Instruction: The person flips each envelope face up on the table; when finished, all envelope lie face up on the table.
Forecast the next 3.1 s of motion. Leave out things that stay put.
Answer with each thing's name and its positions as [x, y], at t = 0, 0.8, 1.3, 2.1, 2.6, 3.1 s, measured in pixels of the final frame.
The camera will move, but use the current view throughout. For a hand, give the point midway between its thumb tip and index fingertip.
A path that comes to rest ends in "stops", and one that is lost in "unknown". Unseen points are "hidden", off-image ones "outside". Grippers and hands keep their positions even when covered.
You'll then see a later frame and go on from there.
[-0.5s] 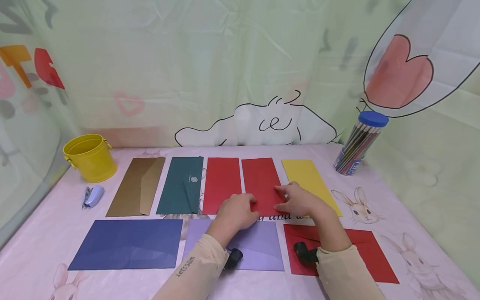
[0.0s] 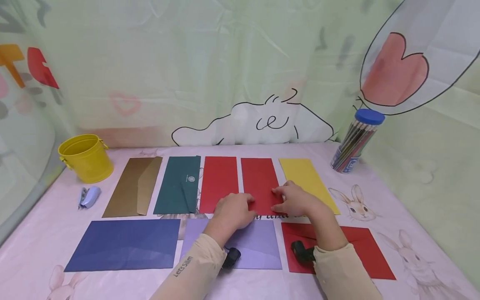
yellow envelope: [307, 185] [307, 185] [306, 187] [297, 166] [289, 170] hidden
left hand: [265, 206] [305, 206] [320, 210] [319, 189] [304, 181] unknown
right hand: [283, 201] [324, 199] [332, 202] [337, 178] [314, 187] unknown

